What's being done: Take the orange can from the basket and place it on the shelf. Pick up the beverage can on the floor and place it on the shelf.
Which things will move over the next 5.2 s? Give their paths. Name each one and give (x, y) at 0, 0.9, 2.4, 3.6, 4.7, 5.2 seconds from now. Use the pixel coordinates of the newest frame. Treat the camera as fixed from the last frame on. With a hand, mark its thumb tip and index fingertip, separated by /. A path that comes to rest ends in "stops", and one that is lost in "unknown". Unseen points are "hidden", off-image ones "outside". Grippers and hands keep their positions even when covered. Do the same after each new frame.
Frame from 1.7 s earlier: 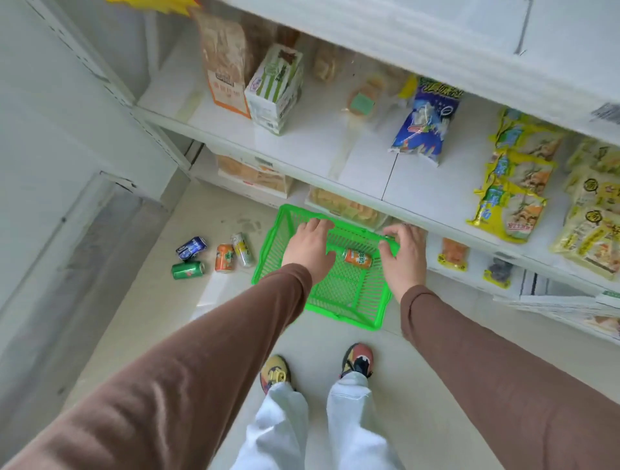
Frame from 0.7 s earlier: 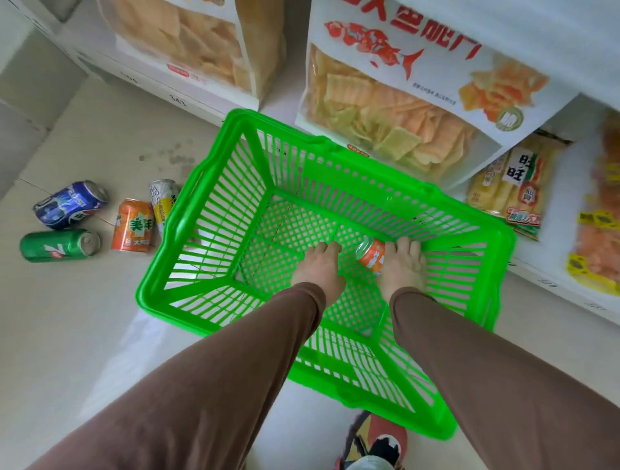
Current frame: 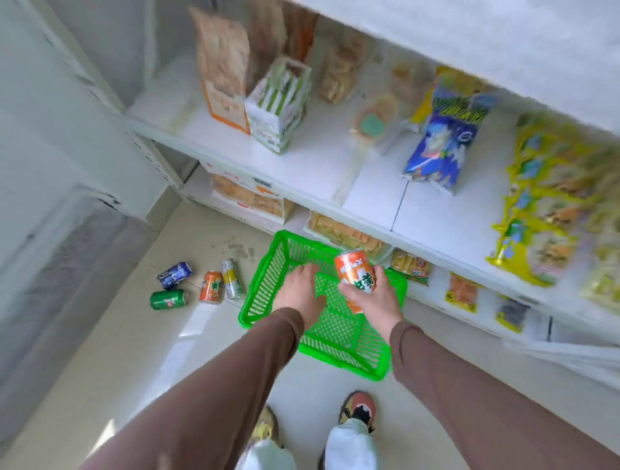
orange soda can: (356, 278) hidden outside outside stops
left hand: (324, 296)/(315, 267) outside outside outside (118, 249)/(125, 221) (190, 273)/(188, 263)

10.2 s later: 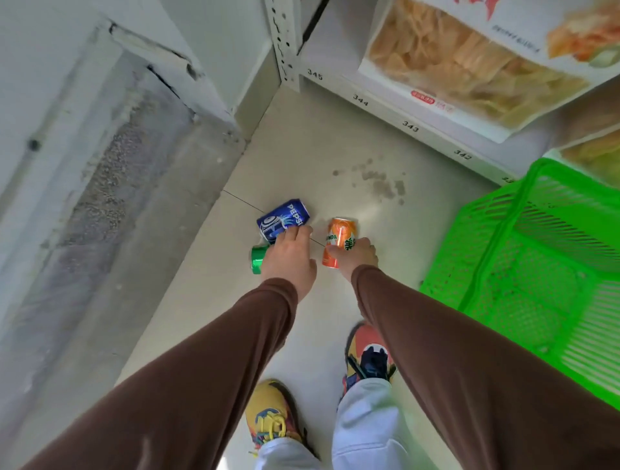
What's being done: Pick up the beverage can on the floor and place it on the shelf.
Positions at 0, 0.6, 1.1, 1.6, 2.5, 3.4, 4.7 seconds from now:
orange soda can: (339, 241) (416, 196) hidden hidden hidden hidden hidden
left hand: (309, 255)/(308, 227) (361, 246)/(351, 186) unknown
right hand: (329, 243)/(356, 245) (378, 210)/(415, 201) unknown

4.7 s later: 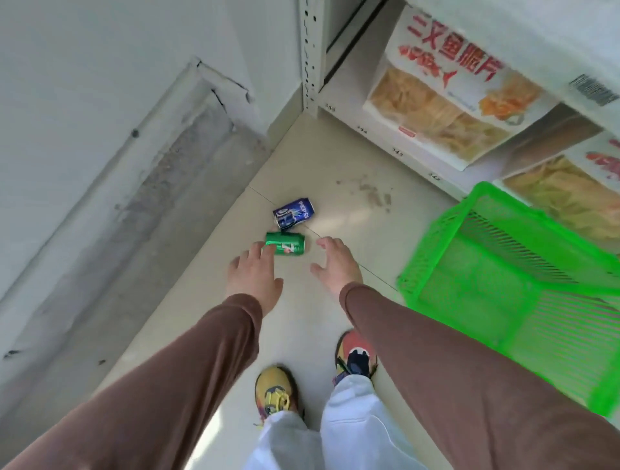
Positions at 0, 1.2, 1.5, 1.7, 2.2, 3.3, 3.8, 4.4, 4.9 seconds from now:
green 7-Up can: (285, 243) (461, 190) hidden hidden hidden hidden hidden hidden hidden
left hand: (279, 276)/(271, 244) (388, 238)/(375, 163) unknown
right hand: (314, 264)/(318, 243) (428, 226)/(462, 175) unknown

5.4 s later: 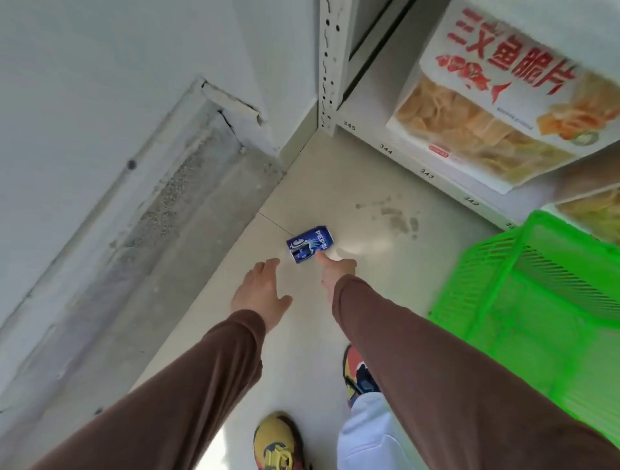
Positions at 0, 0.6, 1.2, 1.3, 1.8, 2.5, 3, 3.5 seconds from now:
blue Pepsi can: (309, 244) (323, 241) hidden hidden hidden hidden hidden hidden
left hand: (289, 293)/(276, 257) (297, 272)/(286, 239) unknown
right hand: (317, 249)/(331, 263) (312, 236)/(331, 235) unknown

